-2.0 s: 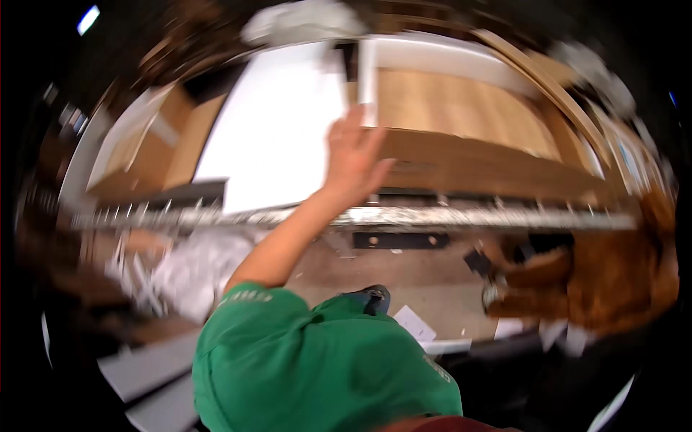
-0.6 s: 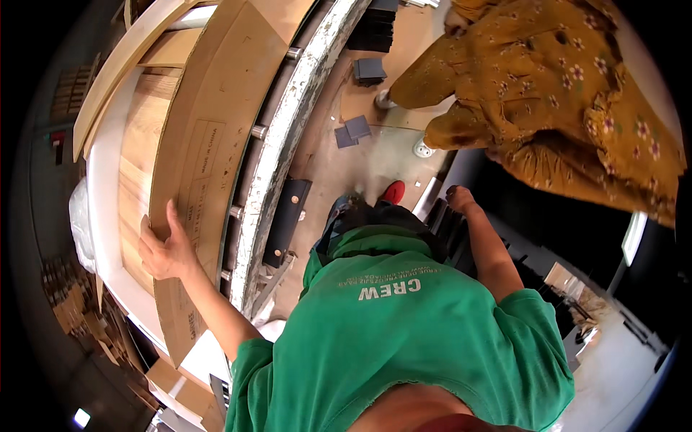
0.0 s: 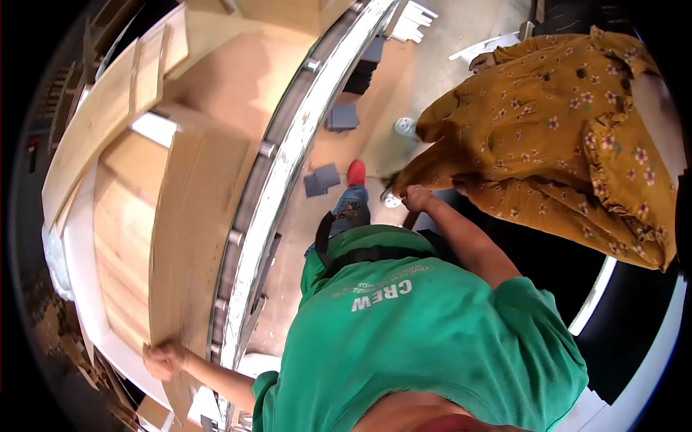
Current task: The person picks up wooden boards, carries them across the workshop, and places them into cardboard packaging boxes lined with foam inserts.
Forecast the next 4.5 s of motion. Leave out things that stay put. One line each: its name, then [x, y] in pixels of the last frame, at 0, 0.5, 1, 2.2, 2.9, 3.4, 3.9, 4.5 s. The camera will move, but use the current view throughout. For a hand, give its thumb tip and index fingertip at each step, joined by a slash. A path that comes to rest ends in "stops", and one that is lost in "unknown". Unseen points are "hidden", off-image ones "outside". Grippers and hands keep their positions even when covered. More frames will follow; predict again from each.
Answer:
left hand: [148, 352]/[145, 342] [177, 356]/[180, 363] [218, 59]/[196, 58] outside outside outside outside outside
right hand: [403, 202]/[404, 199] [405, 119]/[405, 119] [454, 74]/[454, 78] [497, 74]/[496, 77] [512, 53]/[510, 55] [529, 16]/[528, 18] [536, 1]/[537, 3] outside

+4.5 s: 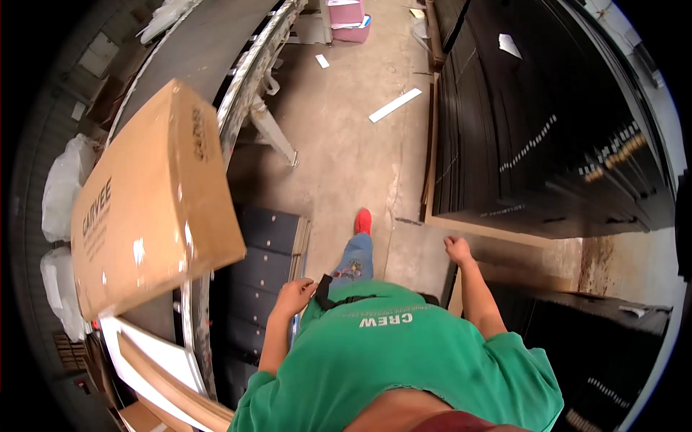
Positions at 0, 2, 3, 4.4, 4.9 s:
left hand: [318, 285]/[314, 282] outside outside outside outside
right hand: [445, 243]/[447, 244] outside outside outside outside

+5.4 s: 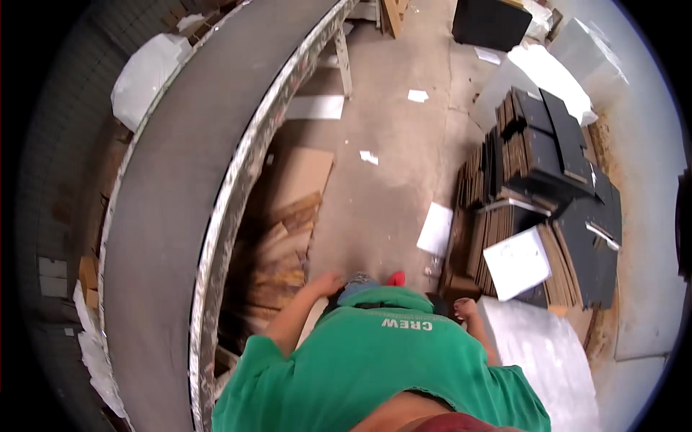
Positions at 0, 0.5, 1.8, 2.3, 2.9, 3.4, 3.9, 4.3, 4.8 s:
left hand: [343, 282]/[340, 278] [323, 202]/[315, 203] outside outside/[381, 0] outside outside/[394, 1] stops
right hand: [454, 305]/[453, 305] [466, 182]/[467, 187] [478, 47]/[478, 50] outside/[448, 1] outside outside stops

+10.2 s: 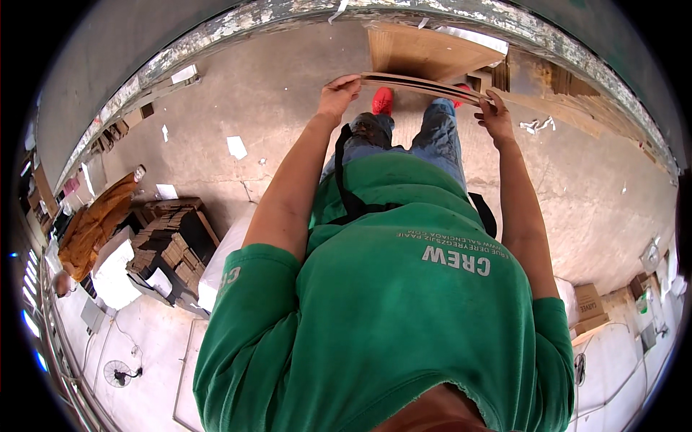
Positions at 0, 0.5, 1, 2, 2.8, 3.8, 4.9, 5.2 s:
stack of brown wooden boards: [421, 89] [421, 87] [421, 87] [421, 90] [416, 95] [404, 107] [396, 110] [397, 111]
pair of brown wooden boards: [421, 80] [421, 78] [421, 79] [421, 82] [416, 86] [409, 72] stops
left hand: [357, 82]/[359, 77] [358, 81]/[360, 76] [358, 79]/[359, 76] [359, 77]/[358, 81] [347, 89]/[355, 82] [343, 101]/[342, 98] [341, 62]/[342, 52] [341, 64]/[343, 55]
right hand: [480, 99]/[485, 92] [480, 98]/[485, 91] [481, 97]/[485, 90] [479, 101]/[483, 93] [478, 104]/[483, 97] [463, 116]/[469, 110] [452, 130]/[457, 125] unknown

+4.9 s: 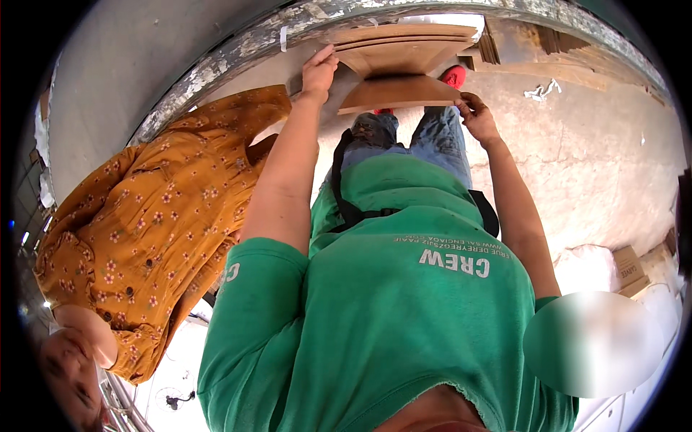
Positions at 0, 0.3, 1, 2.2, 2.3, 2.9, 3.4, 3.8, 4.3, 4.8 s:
pair of brown wooden boards: [401, 55] [402, 57] [407, 59] [396, 59] [397, 59] [398, 58] [398, 58] [397, 59] [398, 61] [387, 50]
left hand: [334, 57]/[333, 48] [334, 58]/[334, 51] [341, 56]/[338, 54] [336, 42]/[333, 45] [335, 43]/[332, 45] [336, 43]/[333, 46] [335, 44]/[332, 45] [332, 44]/[334, 46] [335, 54]/[322, 49] [329, 77]/[311, 74]

